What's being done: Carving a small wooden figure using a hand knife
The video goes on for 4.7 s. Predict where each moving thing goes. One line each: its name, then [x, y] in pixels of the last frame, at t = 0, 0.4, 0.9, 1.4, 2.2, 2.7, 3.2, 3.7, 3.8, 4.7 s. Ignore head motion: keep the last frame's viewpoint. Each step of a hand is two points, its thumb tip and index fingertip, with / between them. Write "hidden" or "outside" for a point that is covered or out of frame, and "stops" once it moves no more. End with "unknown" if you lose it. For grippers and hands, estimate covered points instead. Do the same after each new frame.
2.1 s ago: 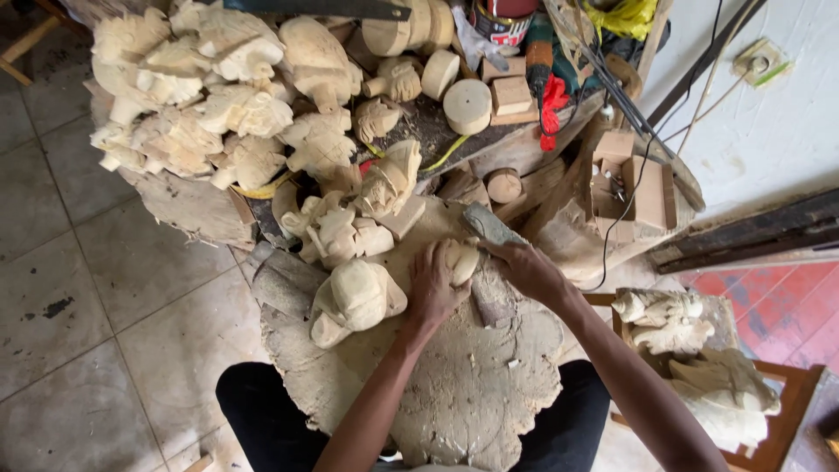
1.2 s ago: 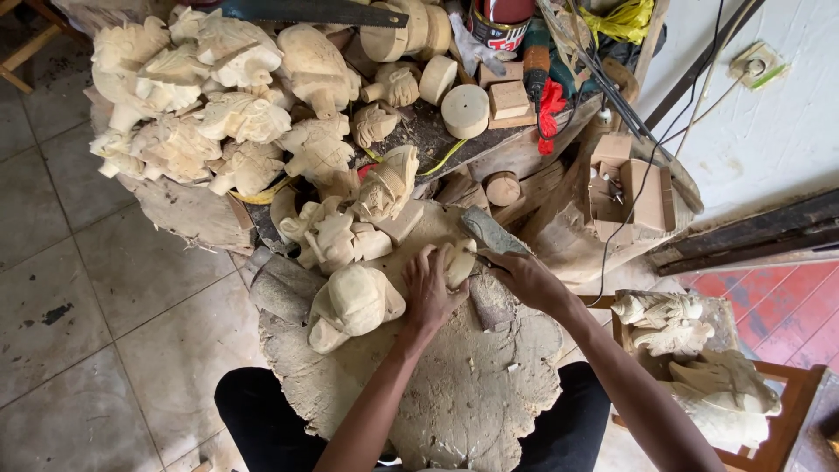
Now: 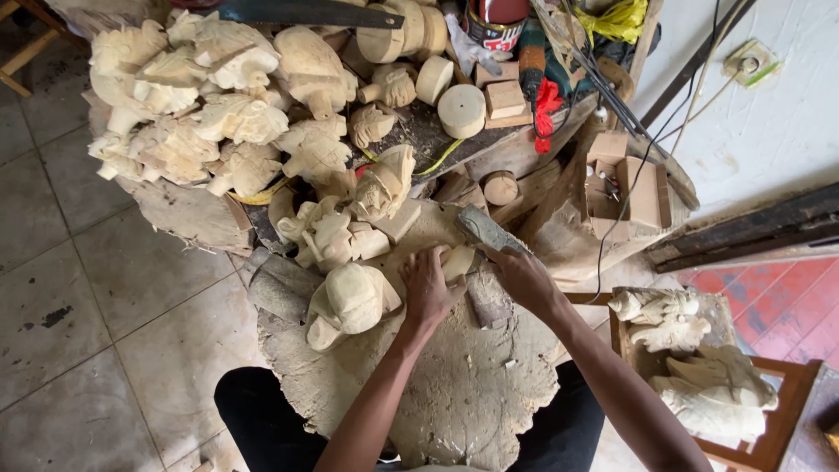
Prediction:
carving knife: [480, 253] [481, 254] [472, 255] [467, 248] [469, 269] [467, 268] [474, 257] [481, 252] [479, 255] [484, 244]
left hand: [463, 282]/[445, 250] [462, 283]/[449, 247] [462, 276]/[443, 231] [467, 278]/[428, 228] [467, 278]/[427, 226] [464, 277]/[422, 226] [463, 278]/[425, 227] [462, 276]/[443, 238] stops
right hand: [492, 268]/[480, 250] [486, 266]/[476, 250] [478, 268]/[469, 251] [472, 262]/[464, 245] [469, 279]/[460, 260] [469, 281]/[459, 264] [478, 273]/[473, 253] [486, 265]/[478, 246] [482, 269]/[471, 248] [490, 260]/[481, 242]

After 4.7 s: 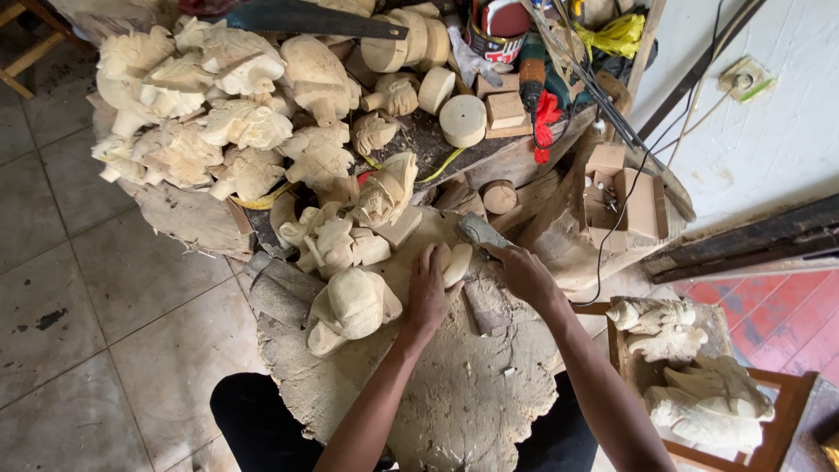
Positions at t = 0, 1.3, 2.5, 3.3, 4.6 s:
carving knife: [484, 252] [476, 256] [464, 267] [465, 272] [470, 260]
left hand: [463, 283]/[444, 248] [453, 260]/[439, 248] [463, 274]/[438, 240] stops
right hand: [490, 268]/[481, 249] [482, 266]/[474, 249] [469, 282]/[458, 265] [469, 286]/[462, 273] [476, 272]/[468, 251]

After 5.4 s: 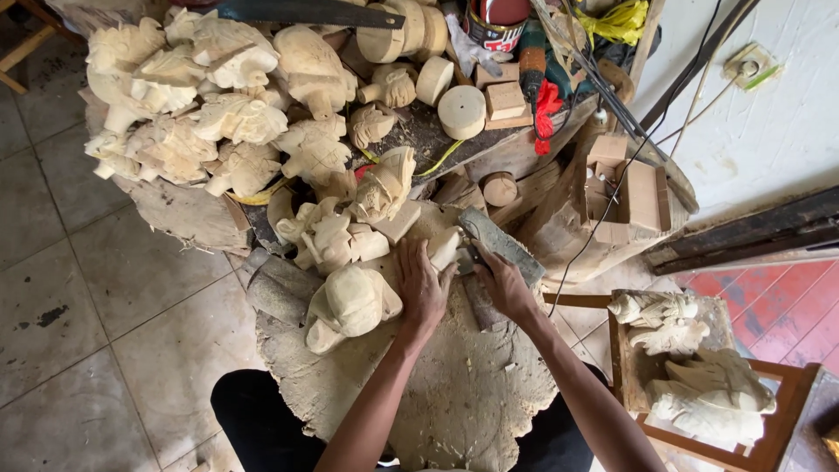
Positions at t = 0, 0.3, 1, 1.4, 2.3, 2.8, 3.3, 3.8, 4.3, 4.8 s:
carving knife: [473, 254] [471, 260] [463, 271] [462, 275] [478, 256] [476, 258] stops
right hand: [474, 271]/[473, 244] [468, 275]/[465, 246] [465, 285]/[460, 269] [468, 283]/[454, 266] [483, 267]/[476, 247] [485, 269]/[476, 250] [486, 274]/[477, 255] [478, 263]/[469, 250] [477, 275]/[468, 260] [483, 278]/[475, 258]

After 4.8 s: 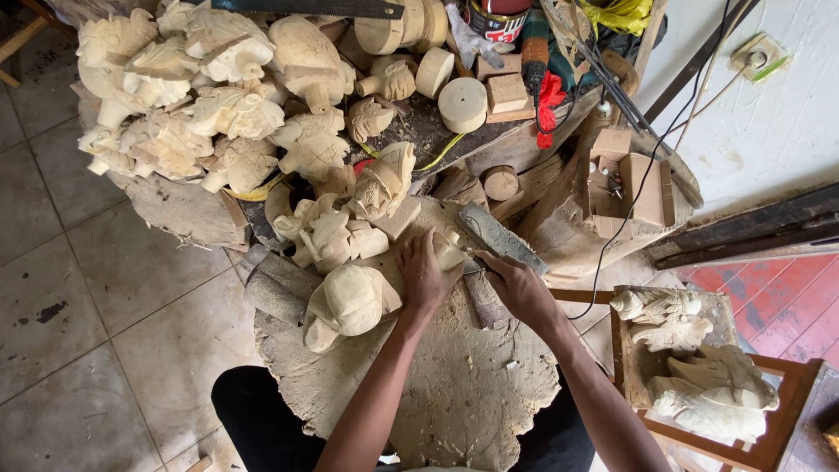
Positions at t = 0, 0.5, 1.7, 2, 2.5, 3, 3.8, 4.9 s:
left hand: [462, 265]/[434, 228] [461, 269]/[442, 235] [470, 274]/[447, 230] [467, 267]/[438, 239] [473, 279]/[437, 234] [471, 275]/[444, 235] stops
right hand: [486, 278]/[477, 257] [487, 284]/[478, 274] [484, 284]/[475, 267] [483, 279]/[472, 256] [480, 280]/[469, 259] [481, 274]/[471, 255] [479, 262]/[471, 243] [493, 271]/[481, 252]

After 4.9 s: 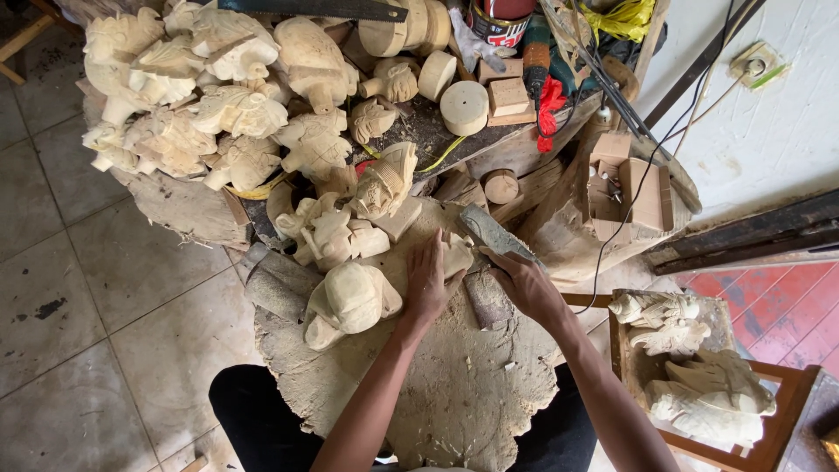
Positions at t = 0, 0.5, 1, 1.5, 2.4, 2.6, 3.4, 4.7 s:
carving knife: [484, 258] [472, 250] [472, 249] [469, 245] [473, 243] [472, 243] [476, 246] [474, 254]
right hand: [493, 271]/[482, 252] [481, 266]/[472, 246] [478, 260]/[468, 242] [473, 253]/[463, 243] [483, 255]/[471, 240] [481, 255]/[467, 237] [487, 258]/[473, 241] [485, 267]/[472, 248]

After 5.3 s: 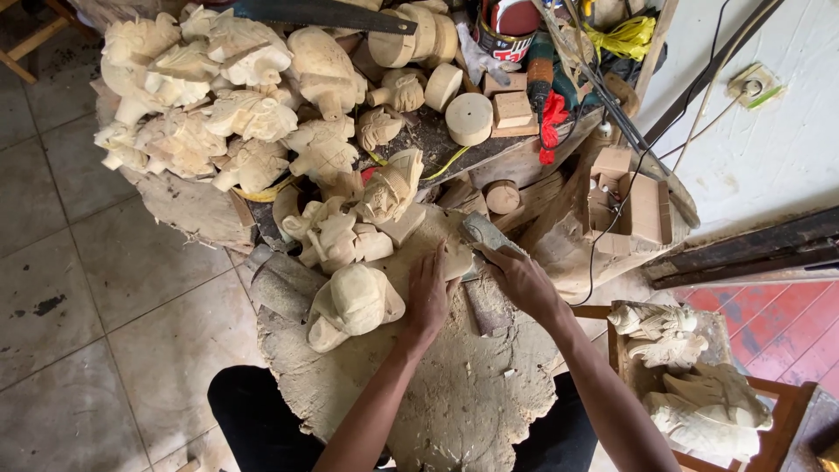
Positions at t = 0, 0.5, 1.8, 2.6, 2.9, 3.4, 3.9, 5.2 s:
carving knife: [480, 257] [484, 256] [476, 266] [480, 273] [474, 271] [475, 272] [478, 277] [485, 265]
right hand: [488, 265]/[476, 246] [495, 269]/[482, 253] [483, 280]/[471, 260] [483, 294]/[478, 268] [483, 288]/[479, 269] [481, 286]/[478, 268] [484, 295]/[478, 275] [486, 272]/[483, 257]

